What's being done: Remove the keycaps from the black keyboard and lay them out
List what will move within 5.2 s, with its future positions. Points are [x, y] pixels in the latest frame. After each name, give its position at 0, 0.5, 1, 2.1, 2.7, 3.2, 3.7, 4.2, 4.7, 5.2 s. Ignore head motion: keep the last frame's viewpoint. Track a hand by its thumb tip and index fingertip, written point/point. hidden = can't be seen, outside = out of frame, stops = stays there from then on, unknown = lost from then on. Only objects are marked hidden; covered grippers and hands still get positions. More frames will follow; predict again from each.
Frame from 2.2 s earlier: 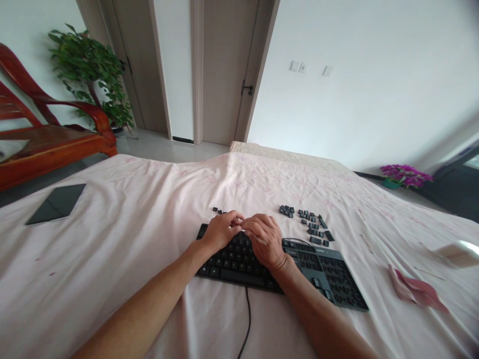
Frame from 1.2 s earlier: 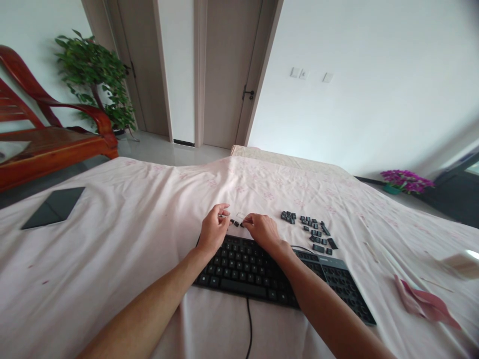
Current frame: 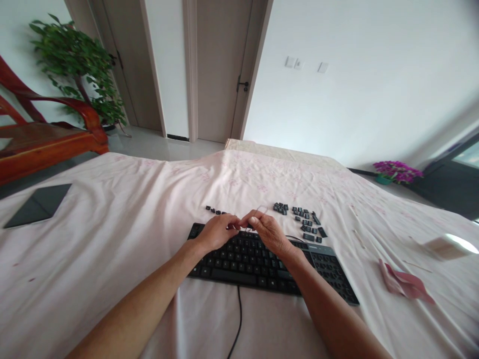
wire keycap puller: [253, 221] [247, 219] hidden hidden [269, 210] [256, 226] [251, 217] [255, 218] [248, 229] [255, 233]
left hand: [236, 231]/[243, 231] [242, 235]/[240, 237] [246, 225]/[246, 229] [210, 210]/[211, 200] [239, 218]/[240, 224] [243, 231]/[247, 231] [245, 232]/[242, 237] [246, 234]/[244, 238] [249, 237]/[247, 238] [255, 229]/[252, 236]
right hand: [250, 216]/[241, 224] [242, 222]/[239, 236] [251, 226]/[239, 229] [243, 217]/[240, 216] [265, 205]/[252, 209] [256, 219]/[245, 223] [244, 219]/[237, 228] [246, 220]/[242, 231] [249, 224]/[243, 234] [260, 219]/[250, 233]

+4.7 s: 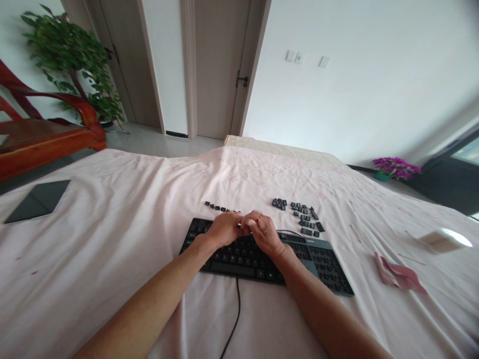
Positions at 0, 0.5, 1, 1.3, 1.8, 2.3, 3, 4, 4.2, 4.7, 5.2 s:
wire keycap puller: [247, 223] [253, 227] [259, 215] [257, 214] hidden hidden hidden [260, 226] [257, 224] [249, 219] [264, 212]
left hand: [248, 231]/[246, 233] [253, 224]/[251, 230] [247, 221]/[251, 215] [250, 216]/[250, 217] [237, 205]/[239, 205] [233, 202]/[235, 202] [233, 202]/[235, 202] [248, 225]/[253, 224] [249, 230]/[253, 229] [250, 231]/[251, 233] [256, 233]/[254, 232]
right hand: [247, 218]/[241, 228] [259, 214]/[249, 227] [272, 203]/[256, 207] [271, 201]/[255, 207] [258, 210]/[258, 212] [252, 220]/[252, 212] [247, 215]/[245, 211] [261, 217]/[255, 223] [253, 223]/[249, 228] [250, 223]/[248, 230] [257, 217]/[254, 227]

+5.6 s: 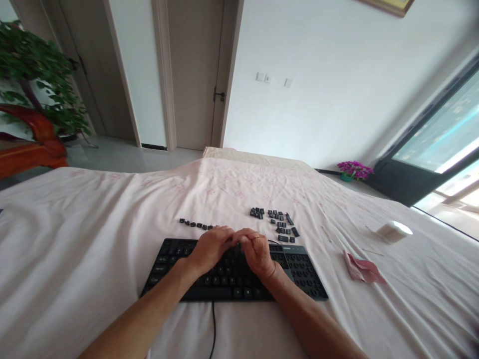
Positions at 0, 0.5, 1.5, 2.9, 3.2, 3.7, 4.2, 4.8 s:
wire keycap puller: [235, 225] [233, 225] [227, 218] hidden hidden hidden hidden hidden
pair of black keycaps: [184, 221] [184, 221] [184, 221] [190, 207] stops
black keycap: [210, 227] [210, 227] [210, 227] [210, 227] [210, 227] [210, 227] [209, 225] [212, 211]
black keycap: hidden hidden [216, 227] [216, 227] [216, 227] [216, 227] [215, 225] [218, 210]
black keycap: hidden hidden [222, 228] [222, 216] stops
black keycap: hidden [226, 232] [228, 228] [226, 214] [226, 213] hidden hidden hidden
left hand: [236, 238]/[235, 245] [227, 232]/[225, 218] [181, 224]/[187, 212] [194, 211]/[196, 209] [195, 211]/[198, 209] [193, 218]/[194, 213] [196, 224]/[198, 224] [200, 221]/[201, 220]
right hand: [239, 236]/[233, 245] [233, 228]/[227, 227] [233, 230]/[228, 222] [224, 216]/[222, 216] [224, 214]/[222, 214] [226, 215]/[224, 215] [214, 226]/[212, 227] [217, 211]/[216, 211]

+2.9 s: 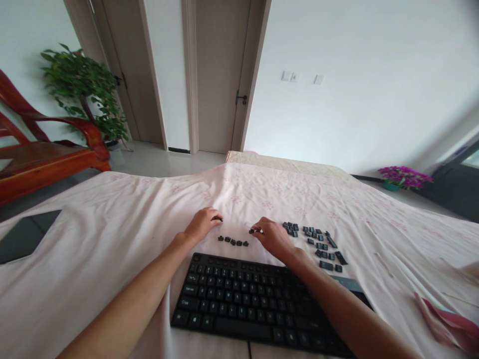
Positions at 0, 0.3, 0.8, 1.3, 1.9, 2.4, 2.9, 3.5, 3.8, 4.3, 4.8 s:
pair of black keycaps: [224, 238] [224, 238] [224, 238] [225, 238] [227, 234] [232, 219] [229, 222] [224, 222] stops
black keycap: [233, 241] [233, 241] [233, 241] [233, 241] [233, 241] [233, 241] [233, 241] [241, 224] [237, 224] [247, 227] [247, 227]
black keycap: [239, 243] [239, 243] [239, 243] [239, 243] [242, 226] [241, 225] [240, 226] stops
black keycap: [245, 243] [245, 243] [245, 243] [244, 241] [246, 224] [246, 224] [242, 224] [238, 225] stops
left hand: [221, 223]/[223, 221] [223, 224]/[225, 222] [221, 233]/[223, 227] [225, 240]/[226, 239] [229, 236]/[230, 235] [235, 222]/[234, 221] [230, 226]/[230, 224] [214, 226]/[216, 216] [211, 227]/[216, 217] [212, 223]/[213, 216] [244, 242]/[245, 244]
right hand: [255, 233]/[252, 232] [254, 230]/[251, 228] [256, 232]/[254, 231] [244, 243]/[241, 244] [246, 226]/[245, 226] [247, 226]/[245, 224] [241, 227]/[241, 227] [242, 221]/[239, 222] [239, 222]/[236, 224] [269, 216]/[268, 224] [269, 237]/[265, 238]

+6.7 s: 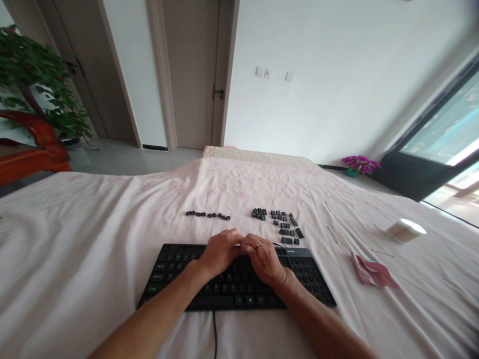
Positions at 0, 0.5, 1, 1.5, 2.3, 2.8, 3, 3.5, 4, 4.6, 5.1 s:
wire keycap puller: [255, 248] [265, 254] [241, 230] [247, 233] [260, 239] [254, 246] [253, 245] [251, 243] [249, 241] hidden hidden
black keycap: hidden [239, 240] [236, 231] [234, 218] stops
black keycap: hidden hidden hidden hidden hidden hidden hidden hidden [242, 236] [242, 218] [238, 218]
left hand: [247, 246]/[242, 250] [240, 243]/[244, 237] [233, 235]/[231, 218] [231, 241]/[236, 241] [237, 244]/[239, 246] [242, 248]/[242, 247] [245, 248]/[244, 250] [253, 250]/[249, 252] [241, 237]/[245, 225] [237, 231]/[231, 212] [232, 231]/[233, 216]
right hand: [246, 244]/[243, 255] [252, 243]/[244, 246] [238, 231]/[235, 232] [236, 216]/[234, 217] [261, 224]/[249, 230] [254, 237]/[248, 247] [249, 244]/[242, 252] [256, 242]/[249, 253] [247, 234]/[239, 228] [244, 220]/[243, 218] [242, 217]/[240, 216]

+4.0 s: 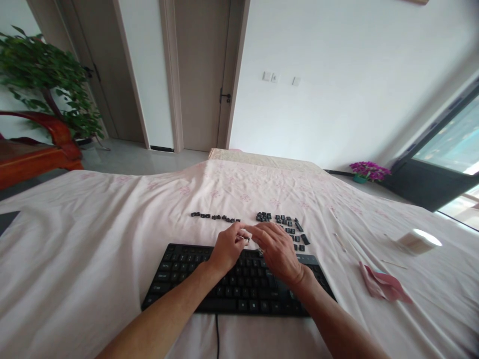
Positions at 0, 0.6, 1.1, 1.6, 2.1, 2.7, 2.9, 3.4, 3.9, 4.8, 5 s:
wire keycap puller: [254, 245] hidden hidden [277, 235] [270, 251] [269, 252] [268, 252] [267, 252] [260, 234] [273, 224] [276, 221]
black keycap: [246, 239] [246, 221] stops
black keycap: hidden hidden hidden hidden hidden hidden hidden hidden [255, 233] [249, 224] [249, 224]
left hand: [246, 241]/[250, 229] [242, 234]/[236, 215] [237, 234]/[237, 219] [250, 246]/[257, 242] [254, 254]/[260, 252] [264, 255]/[258, 257] [265, 253]/[261, 258] [265, 248]/[265, 247] [256, 231]/[247, 216] [248, 238]/[256, 238] [251, 242]/[259, 242]
right hand: [253, 237]/[244, 232] [249, 223]/[248, 222] [247, 221]/[245, 219] [273, 223]/[261, 232] [272, 239]/[262, 249] [257, 252]/[252, 259] [259, 250]/[255, 259] [268, 248]/[256, 249] [254, 235]/[254, 240] [254, 215]/[255, 222] [272, 214]/[264, 225]

